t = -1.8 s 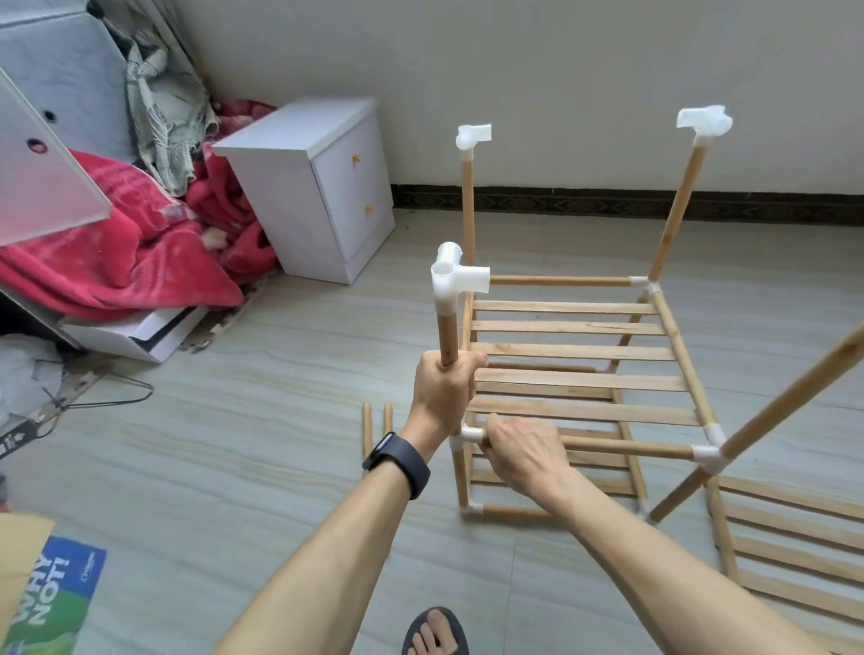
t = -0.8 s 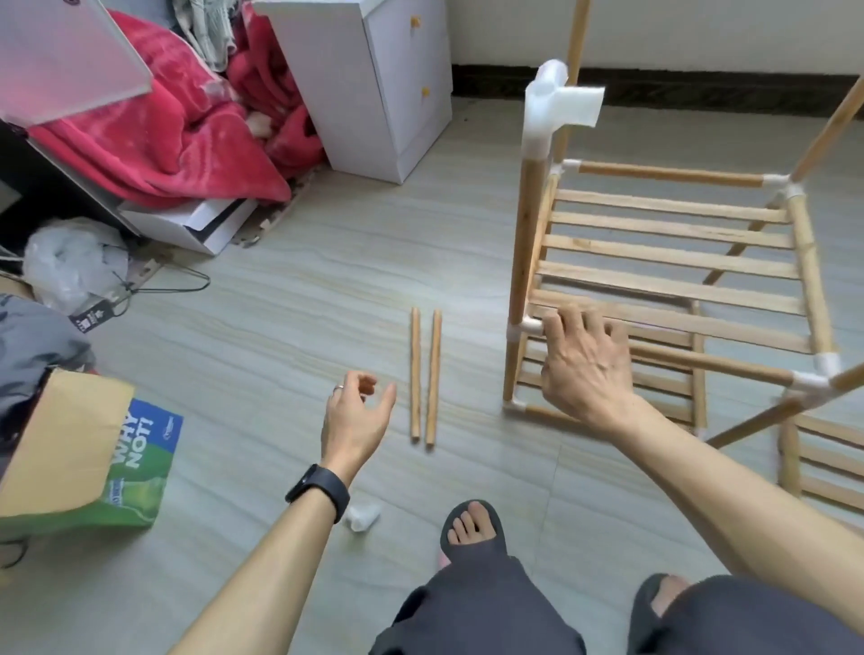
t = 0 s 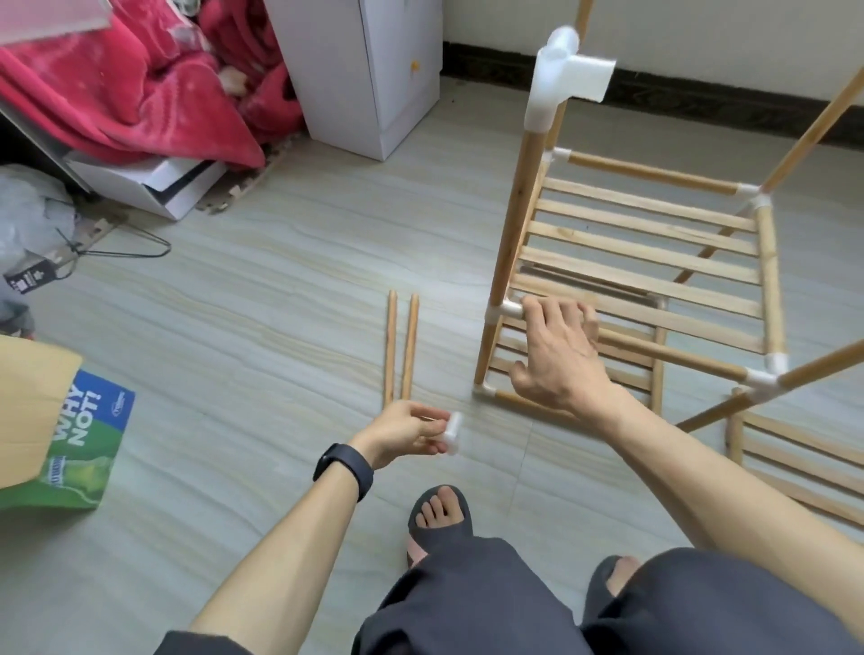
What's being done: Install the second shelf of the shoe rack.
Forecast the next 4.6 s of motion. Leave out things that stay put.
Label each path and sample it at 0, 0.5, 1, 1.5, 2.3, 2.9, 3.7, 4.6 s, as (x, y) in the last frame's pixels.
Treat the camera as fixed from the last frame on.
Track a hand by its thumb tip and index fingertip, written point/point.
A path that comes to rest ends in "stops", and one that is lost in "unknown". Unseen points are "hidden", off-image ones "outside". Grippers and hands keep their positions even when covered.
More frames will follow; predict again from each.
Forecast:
wooden shoe rack frame: (635, 284) (642, 271) (642, 271) (642, 271) (643, 274) (655, 277) (668, 282) (631, 266)
white plastic corner connector: (452, 431) (720, 309) outside outside outside outside outside outside
wooden rod: (409, 348) (409, 348) (409, 348) (409, 348) (409, 348) (409, 348) (409, 348) (413, 330)
left hand: (442, 429)/(446, 422) (687, 253)/(665, 286) outside (761, 344)/(765, 276) (699, 369)/(698, 308) (697, 369)/(698, 310) (515, 388)/(539, 361) (419, 382)/(417, 371)
right hand: (516, 363)/(522, 309) (701, 322)/(672, 306) outside outside outside outside (645, 371)/(667, 340) (520, 350)/(534, 289)

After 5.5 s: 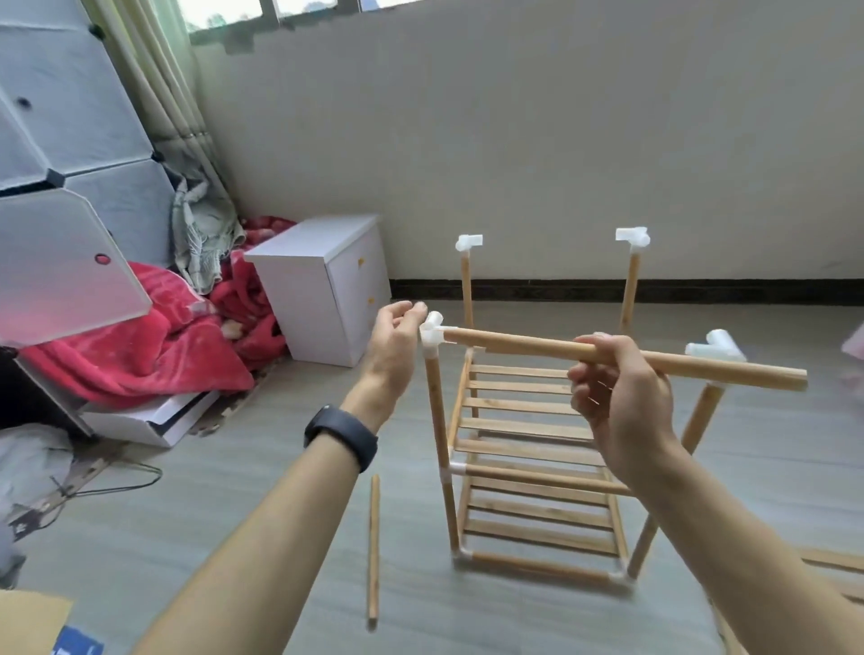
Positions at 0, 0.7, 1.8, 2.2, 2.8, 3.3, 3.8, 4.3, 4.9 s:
wooden shoe rack frame: (533, 432) (542, 429) (573, 426) (586, 437) (584, 443) (567, 431) (563, 432) (561, 429) (550, 431)
white plastic corner connector: (718, 350) (718, 350) (718, 350) (711, 357) (697, 355) (734, 344) (722, 336) (720, 340) (460, 249)
wooden rod: (624, 358) (610, 340) (599, 325) (604, 326) (611, 334) (602, 342) (600, 339) (603, 340) (603, 354)
left hand: (421, 303)/(419, 306) (428, 311)/(442, 320) (593, 321)/(584, 283) (720, 363)/(689, 332) (684, 364)/(696, 334) (455, 321)/(443, 309) (445, 329)/(452, 336) (441, 325)/(453, 339) (444, 322)/(452, 346)
right hand: (594, 337)/(573, 347) (585, 329)/(570, 337) (777, 336)/(788, 341) (739, 332)/(703, 355) (723, 328)/(709, 349) (707, 336)/(702, 355) (703, 332)/(702, 354) (707, 330)/(701, 349) (631, 339)/(714, 372)

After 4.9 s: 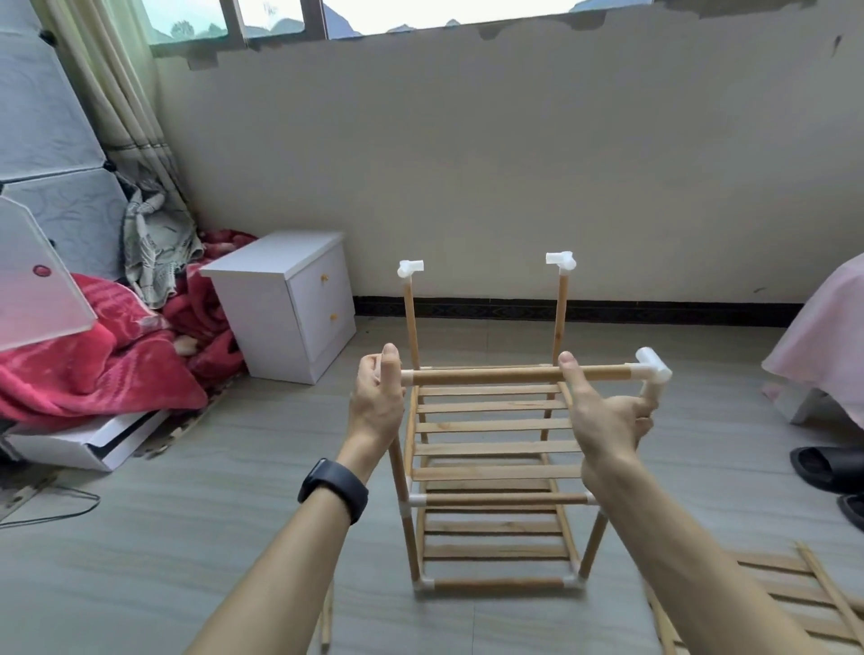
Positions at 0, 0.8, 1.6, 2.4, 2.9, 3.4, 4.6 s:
wooden shoe rack frame: (493, 446) (493, 421) (474, 418) (505, 430) (501, 432) (490, 433) (490, 433)
wooden rod: (520, 374) (604, 314) (492, 263) stops
wooden rod: (327, 619) (327, 619) (327, 619) (327, 619) (327, 619) (327, 619) (331, 316)
left hand: (390, 342)/(400, 365) (379, 333)/(360, 306) (541, 397)/(536, 348) (396, 336)/(409, 355) (396, 341)/(410, 366) (371, 512)/(344, 507) (281, 402)/(292, 373)
right hand: (561, 358)/(636, 389) (606, 300)/(617, 315) (592, 350)/(601, 329) (648, 345)/(618, 380) (661, 349)/(617, 384) (441, 496)/(463, 454) (429, 419)/(443, 387)

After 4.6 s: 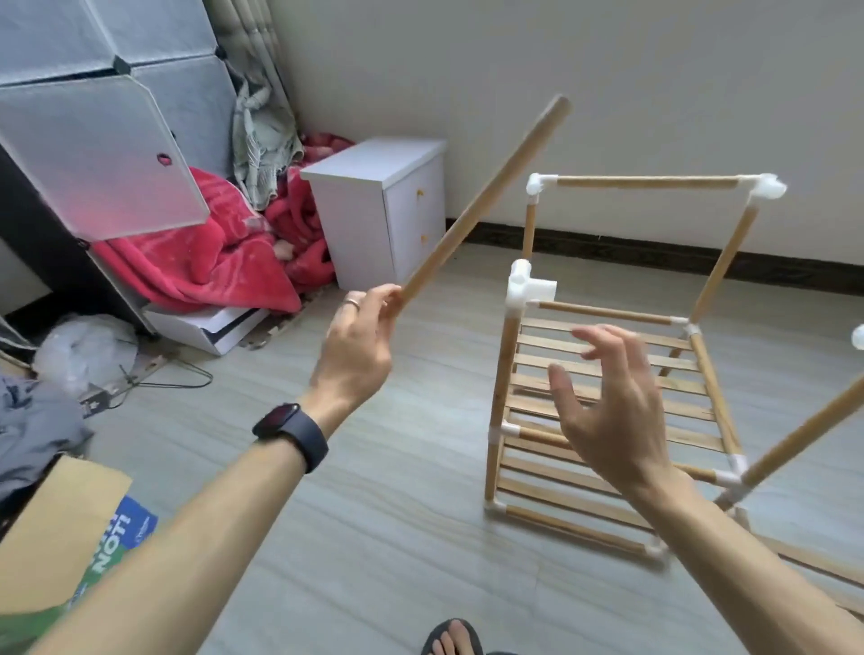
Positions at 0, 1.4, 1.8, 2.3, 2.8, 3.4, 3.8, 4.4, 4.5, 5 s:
wooden shoe rack frame: (607, 392) (609, 397) (616, 396) (653, 398) (668, 415) (677, 417) (647, 393) (640, 387) stops
wooden rod: (475, 212) (743, 299) (750, 293) (709, 303) (696, 312) (683, 306) (672, 309) (691, 307) (686, 305) (681, 308)
left hand: (384, 316)/(398, 286) (520, 250)/(524, 278) (517, 242)/(520, 271) outside outside/(817, 329) outside/(812, 320) (651, 244)/(632, 239) (524, 265)/(531, 286) stops
right hand: (553, 363)/(579, 328) (643, 277)/(623, 299) (651, 287)/(626, 305) outside outside outside/(862, 347) outside/(863, 352) outside/(860, 341) (861, 316)/(854, 338) outside/(860, 340)

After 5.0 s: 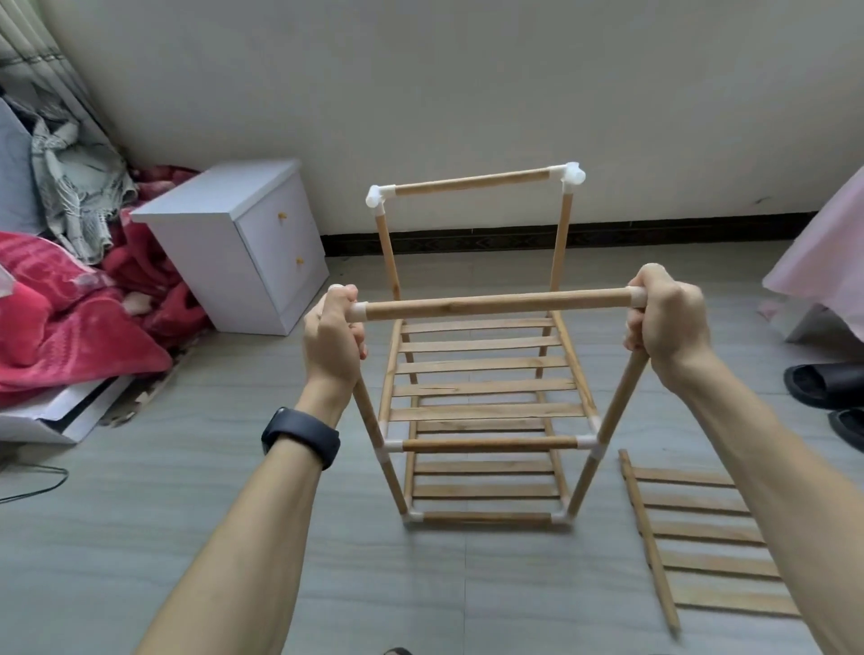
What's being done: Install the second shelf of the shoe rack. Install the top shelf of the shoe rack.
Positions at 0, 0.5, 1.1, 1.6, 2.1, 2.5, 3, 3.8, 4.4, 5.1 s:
wooden shoe rack frame: (486, 385) (485, 383) (497, 375) (490, 376) (479, 401) (477, 419) stops
wooden rod: (497, 304) (491, 300) (486, 350) stops
slatted wooden shelf panel: (709, 540) (709, 540) (709, 540) (741, 510) outside hidden (578, 63) (472, 153) (442, 220) (459, 253)
left hand: (348, 288)/(356, 312) (339, 284)/(353, 308) (472, 432)/(473, 381) (529, 448)/(517, 446) (500, 487)/(509, 458) (744, 356)/(678, 311) (403, 119)/(412, 123) (323, 275)/(334, 276) (300, 314)/(323, 328) (284, 295)/(310, 334)
right hand: (638, 282)/(634, 303) (633, 279)/(621, 307) (656, 528)/(674, 548) (667, 603)/(672, 584) (714, 456)/(711, 455) (739, 348)/(750, 362) (633, 259)/(654, 221) (639, 207)/(628, 250) (606, 248)/(603, 278) (618, 280)/(597, 291)

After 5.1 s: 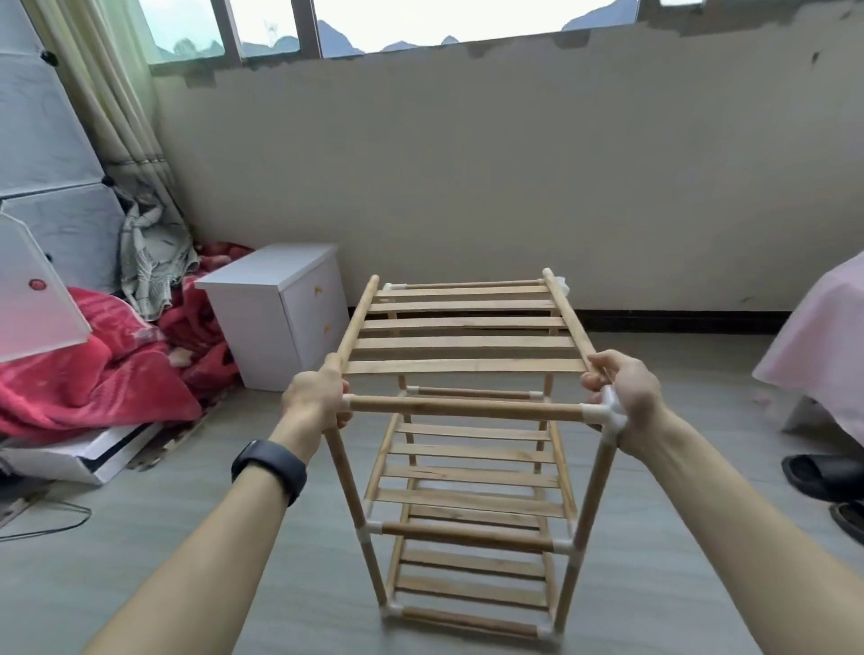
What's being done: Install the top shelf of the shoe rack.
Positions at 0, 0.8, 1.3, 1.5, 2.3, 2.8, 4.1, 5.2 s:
wooden shoe rack frame: (475, 473) (430, 489) (439, 496) (437, 487) (446, 470) (455, 462) (446, 452) (500, 473)
wooden rod: (466, 406) (383, 406) (384, 409) (380, 405) (408, 395) (452, 395) (480, 384) (643, 352)
slatted wooden shelf panel: (466, 331) (434, 340) (446, 343) (447, 343) (450, 338) (464, 329) (450, 321) (515, 332)
left hand: (331, 354)/(347, 386) (539, 447)/(504, 410) (531, 438)/(512, 395) (516, 432)/(506, 390) (570, 417)/(522, 372) (329, 343)/(349, 354) (346, 363)/(369, 361) (393, 348)/(401, 374)
right hand: (591, 358)/(576, 366) (512, 395)/(511, 398) (513, 385)/(508, 392) (507, 392)/(502, 399) (545, 369)/(536, 392) (374, 421)/(395, 365) (369, 403)/(378, 369) (461, 375)/(470, 362)

